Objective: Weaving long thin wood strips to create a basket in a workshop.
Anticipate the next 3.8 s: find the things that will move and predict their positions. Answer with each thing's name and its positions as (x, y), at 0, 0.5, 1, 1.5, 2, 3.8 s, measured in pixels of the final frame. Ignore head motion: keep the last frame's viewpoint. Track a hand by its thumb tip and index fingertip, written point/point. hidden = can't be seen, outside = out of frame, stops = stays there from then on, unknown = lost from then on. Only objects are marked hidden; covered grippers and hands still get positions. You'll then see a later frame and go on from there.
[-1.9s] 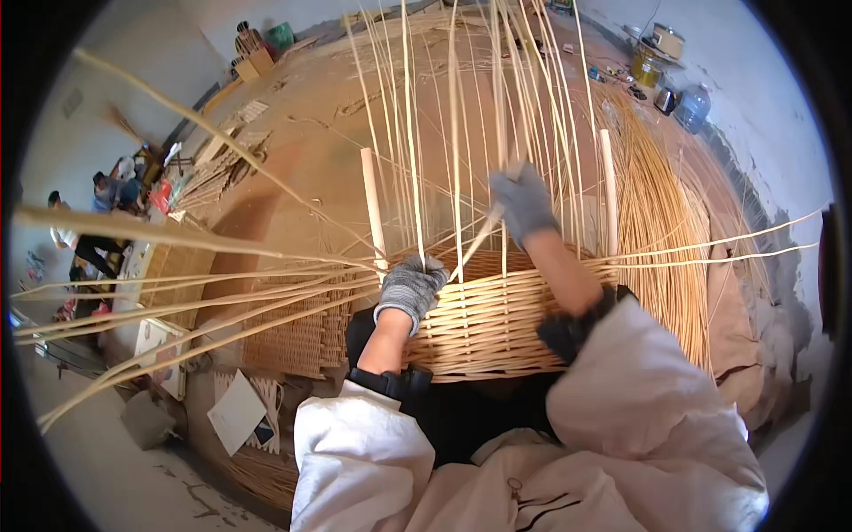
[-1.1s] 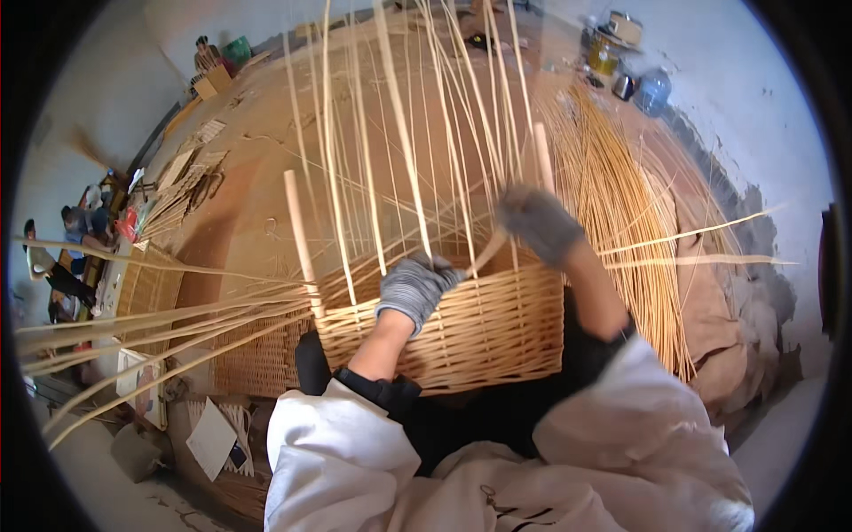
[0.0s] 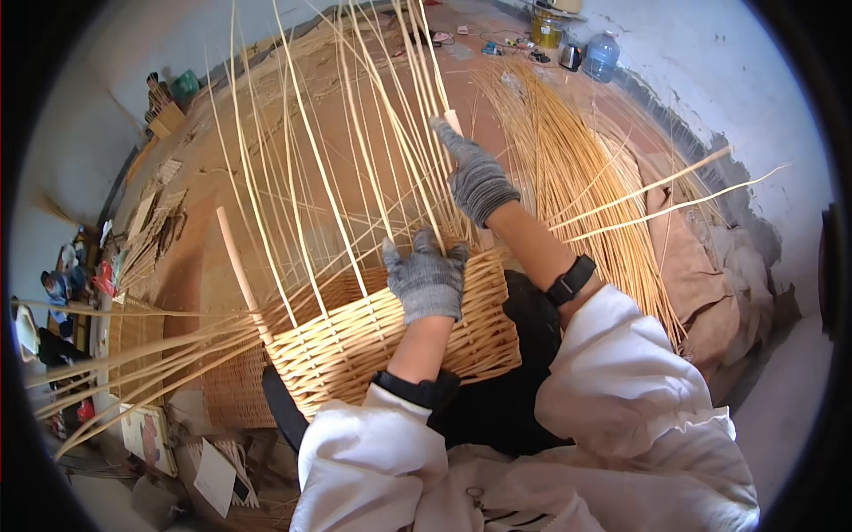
long thin willow strip: (439, 126) (491, 161) (539, 205) (551, 240) (591, 259) hidden
left hand: (460, 242)/(432, 239) (504, 281)/(454, 241) (524, 273)/(480, 244) (515, 271)/(470, 226) (511, 269)/(475, 229) (327, 347)/(303, 333)
right hand: (450, 164)/(435, 133) (501, 150)/(493, 146) (535, 183)/(535, 182) (527, 244)/(522, 240) (565, 266)/(565, 261) (562, 188)/(559, 176)

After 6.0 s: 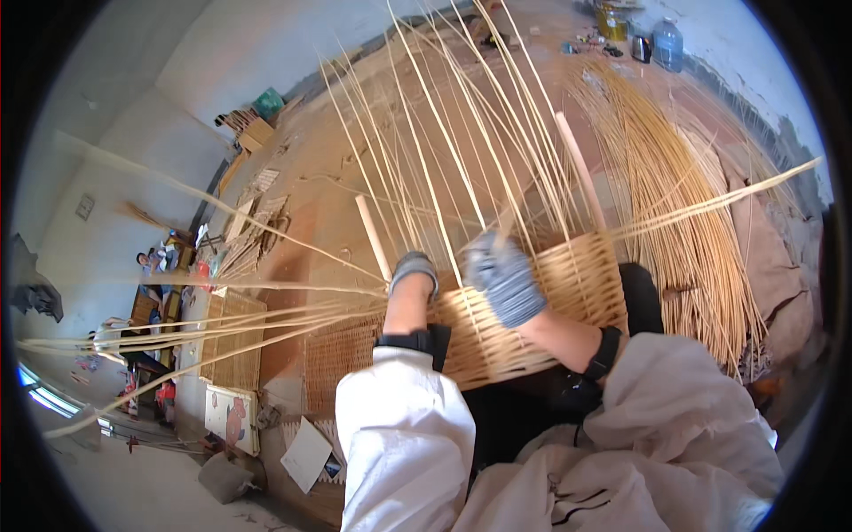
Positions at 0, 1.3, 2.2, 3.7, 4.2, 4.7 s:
woven wicker basket: (519, 306) (517, 315) (505, 319) (523, 309) (523, 316) (518, 308)
long thin willow strip: hidden hidden (436, 185) (563, 202) (634, 192) (597, 157)
left hand: (430, 270)/(424, 260) (586, 271)/(554, 250) (439, 320)/(422, 312) (485, 282)/(467, 287) (464, 267)/(455, 270) (547, 278)/(526, 243)
right hand: (484, 247)/(485, 261) (639, 209)/(632, 182) (435, 226)/(435, 220) (503, 222)/(508, 200) (568, 232)/(559, 223) (588, 180)/(581, 165)

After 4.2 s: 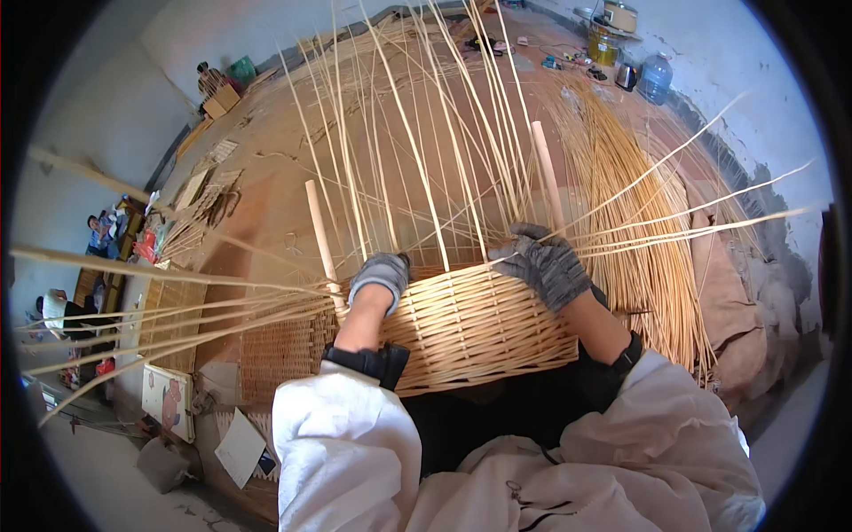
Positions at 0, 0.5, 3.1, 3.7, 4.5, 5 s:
woven wicker basket: (466, 319) (464, 312) (442, 329) (457, 322) (461, 323) (450, 318)
long thin willow strip: (599, 206) (566, 166) hidden hidden hidden hidden
left hand: (408, 263)/(398, 266) (496, 283)/(478, 244) (450, 325)/(412, 294) (482, 293)/(441, 273) (542, 285)/(511, 247) (303, 271)/(315, 266)
right hand: (524, 238)/(515, 228) (553, 188)/(547, 172) (479, 241)/(474, 231) (509, 184)/(502, 171) (522, 178)/(514, 148) (363, 338)/(378, 240)

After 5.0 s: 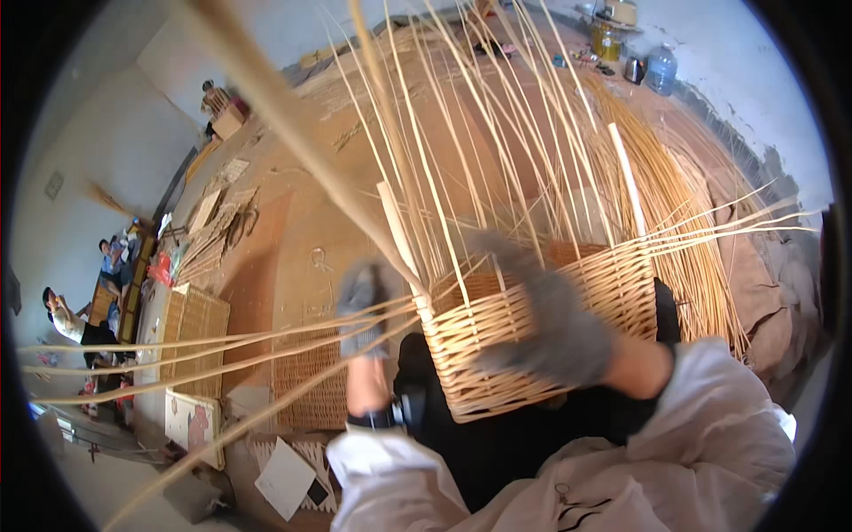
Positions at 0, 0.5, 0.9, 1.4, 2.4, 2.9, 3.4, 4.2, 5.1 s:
woven wicker basket: (539, 319) (536, 326) (548, 323) (541, 321) (534, 323) (542, 316) (539, 325) (548, 312) (585, 315)
long thin willow strip: hidden hidden (449, 275) (619, 209) (616, 180) (610, 159) (531, 150) (682, 210) hidden
left hand: (375, 277)/(386, 271) (394, 261)/(403, 257) (440, 317)/(427, 301) (458, 327)/(433, 306) (487, 267)/(460, 280) (573, 298)/(542, 261) (566, 296)/(543, 253) (646, 271)/(614, 233) (602, 276)/(598, 215)
right hand: (485, 347)/(504, 236) (445, 261)/(436, 241) (429, 309)/(452, 298) (546, 232)/(538, 252) (557, 240)/(551, 235) (583, 185)/(593, 141) (529, 163)/(525, 135) (672, 220)/(665, 204) (657, 354)/(651, 337)

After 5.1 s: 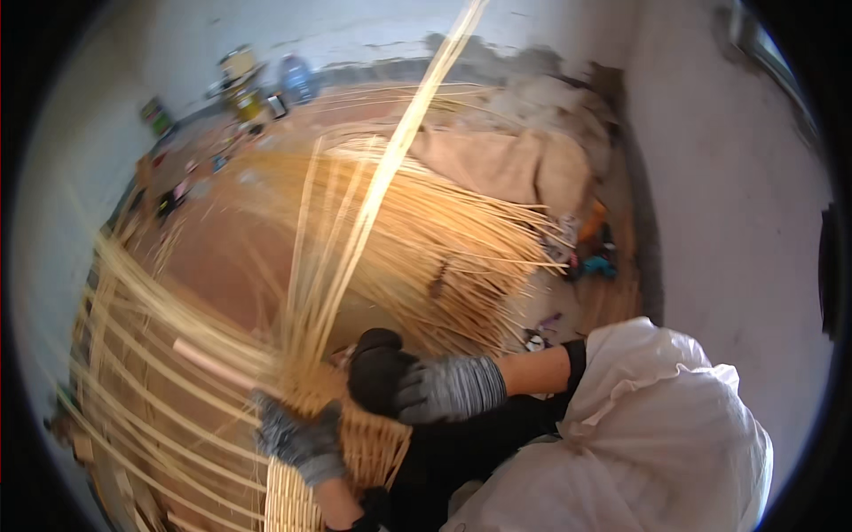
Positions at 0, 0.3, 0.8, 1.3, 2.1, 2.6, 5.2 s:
woven wicker basket: (333, 459) (357, 439) hidden hidden hidden (291, 414) outside
orange pump spray bottle: (591, 223) (591, 223) (591, 223) (591, 223) (586, 222) (617, 261) (416, 370)
tan fringed cloth: (506, 166) (506, 166) (506, 166) (524, 156) (509, 156) (462, 166) (462, 166)
left hand: (318, 405)/(252, 389) (304, 404)/(237, 400) (282, 416)/(231, 414) (299, 376)/(252, 362) (283, 425)/(241, 409) (299, 408)/(250, 398) (262, 436)/(254, 425)
right hand: (428, 405)/(406, 402) (569, 372)/(569, 371) (597, 286)/(599, 290) (543, 208)/(541, 205) (546, 231)/(546, 223) (620, 259)/(626, 249) (364, 295)/(356, 318)

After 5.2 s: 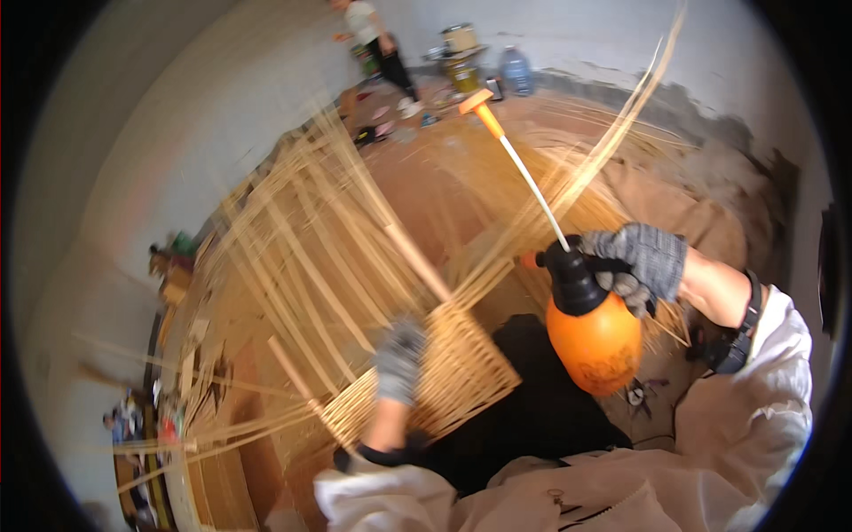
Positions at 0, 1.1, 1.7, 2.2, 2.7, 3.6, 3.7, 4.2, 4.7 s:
woven wicker basket: (419, 379) (345, 457) (345, 457) (412, 408) (391, 404) (403, 388) (409, 392) (453, 366) (446, 380)
orange pump spray bottle: (590, 326) (135, 496) (333, 458) (362, 321) (439, 401) (456, 239) (458, 231) (652, 304) (631, 398)
left hand: (426, 328)/(423, 319) (93, 399)/(99, 398) unknown
right hand: (593, 254)/(577, 268) (134, 412)/(152, 394) (311, 416)/(304, 401) (330, 209)/(319, 224) (405, 343)/(396, 350) (425, 120)/(418, 157) (444, 90)/(432, 132) (693, 232)/(685, 271) (641, 375)/(633, 383)

